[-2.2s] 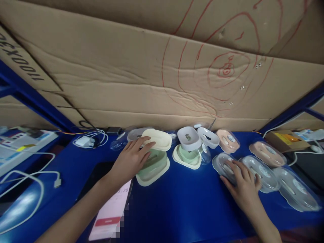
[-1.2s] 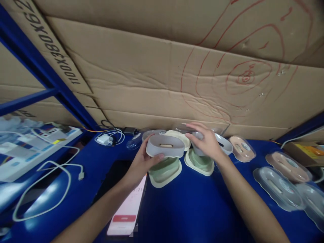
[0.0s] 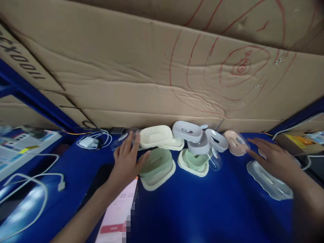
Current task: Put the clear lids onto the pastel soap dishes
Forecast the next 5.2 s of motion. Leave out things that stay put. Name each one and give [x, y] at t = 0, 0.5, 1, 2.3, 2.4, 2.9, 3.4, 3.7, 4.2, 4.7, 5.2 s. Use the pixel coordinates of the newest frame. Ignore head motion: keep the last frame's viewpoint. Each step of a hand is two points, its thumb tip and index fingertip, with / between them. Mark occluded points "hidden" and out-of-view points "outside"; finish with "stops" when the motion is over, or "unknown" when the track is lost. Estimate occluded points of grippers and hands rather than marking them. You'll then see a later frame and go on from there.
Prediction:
gray slotted soap dish: [269, 180] [232, 178] [171, 175] [147, 139] [152, 133] [154, 128] [152, 131] stops
gray slotted soap dish: [315, 206] [315, 206] [315, 206] [315, 206] [315, 206] [315, 206] [315, 206] [315, 206] [284, 196] [271, 191] [240, 182]
cream soap dish base: [156, 136] [156, 136] [156, 136] [156, 136] [156, 136] [156, 136] [160, 143] [163, 147] [168, 155] stops
cream soap dish base: hidden hidden hidden [147, 153] [129, 141] [116, 131] [145, 157] [149, 156] [137, 157] [138, 162] [138, 162]
clear lid with sticker: [315, 203] [315, 203] [315, 203] [315, 203] [315, 203] [315, 203] [315, 203] [315, 203] [286, 193] [274, 189] [241, 178]
clear lid with sticker: [271, 177] [231, 174] [173, 169] [187, 129] stops
left hand: [150, 150]/[140, 133] [157, 161]/[158, 160] [170, 202]/[160, 147] [148, 155]/[130, 128] [139, 145]/[121, 129] [114, 137]/[104, 139] [142, 151]/[142, 151] [144, 152]/[146, 151] [158, 167]/[162, 168] [162, 170]/[167, 170] [162, 171]/[166, 172]

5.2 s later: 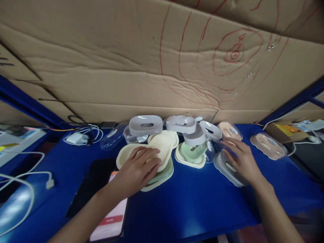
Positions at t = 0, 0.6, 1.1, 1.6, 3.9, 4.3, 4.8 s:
gray slotted soap dish: [231, 168] [224, 166] [201, 129] [205, 129] stops
pink slotted soap dish: [268, 146] [268, 146] [268, 146] [268, 146] [245, 126] [208, 122] [208, 125]
cream soap dish base: [228, 174] [226, 183] stops
clear lid with sticker: [232, 164] [231, 157] stops
clear lid with sticker: [270, 144] [270, 144] [270, 144] [270, 144] [247, 124] [211, 118] [204, 119]
right hand: [224, 151]/[220, 143] [229, 177]/[227, 166] [215, 135]/[212, 127] [230, 135]/[234, 130] [244, 134]/[255, 120] [209, 127]/[210, 113] [211, 123]/[212, 116]

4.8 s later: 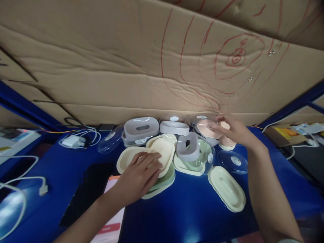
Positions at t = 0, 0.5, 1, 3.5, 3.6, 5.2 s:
cream soap dish base: [223, 126] hidden hidden [208, 137] stops
right hand: [212, 127]/[212, 120] [209, 134]/[206, 128] [206, 136]/[200, 128] [227, 148]/[221, 143] [227, 148]/[221, 143] [218, 153]/[215, 148]

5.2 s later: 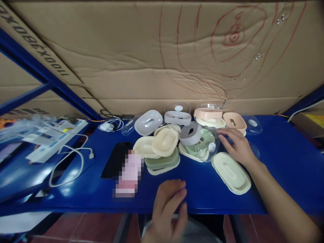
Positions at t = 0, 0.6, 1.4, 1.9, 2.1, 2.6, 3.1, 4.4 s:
gray slotted soap dish: [148, 123] [148, 123] [148, 123] [148, 123] [148, 123] [148, 123] [150, 122] [191, 200]
cream soap dish base: [165, 141] [165, 141] [165, 141] [165, 141] [165, 141] [165, 141] [165, 141] [179, 181]
right hand: [220, 137]/[217, 132] [216, 140]/[212, 137] [217, 142]/[212, 138] [217, 142]/[212, 138] [217, 142]/[212, 138] [217, 142]/[212, 139] [216, 143]/[211, 140] [208, 205]/[202, 203]

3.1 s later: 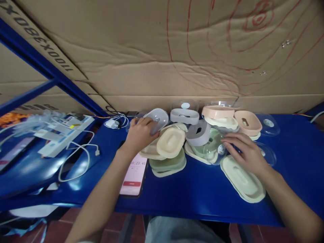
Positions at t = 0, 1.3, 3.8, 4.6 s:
gray slotted soap dish: [156, 120] [199, 206] [189, 193] [187, 189]
cream soap dish base: [171, 142] [186, 184] hidden hidden
clear lid with sticker: [217, 150] [217, 150] hidden [194, 183]
left hand: [158, 130]/[157, 124] [184, 231]/[194, 231] [184, 208]/[182, 185] [182, 204]/[182, 184]
right hand: [227, 145]/[221, 141] [218, 213]/[211, 210] unknown

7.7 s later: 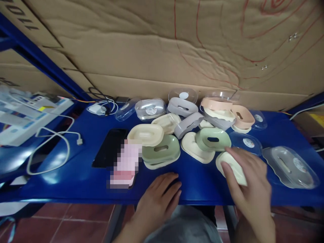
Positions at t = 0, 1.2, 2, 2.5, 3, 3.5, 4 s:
green slotted soap dish: [213, 140] [184, 182] [190, 177] [193, 172] [192, 174] [192, 177] [193, 178]
cream soap dish base: [197, 147] [197, 147] [197, 147] [193, 176] [193, 178] stops
left hand: [178, 192]/[181, 186] [178, 199]/[182, 189] [184, 197]/[185, 189] [181, 190]/[185, 182] [182, 192]/[185, 186] stops
right hand: [220, 174]/[221, 158] [200, 199]/[187, 191] [220, 189]/[220, 174] [203, 189]/[202, 169] [204, 192]/[196, 183] [238, 171]/[230, 156] [240, 154]/[242, 139]

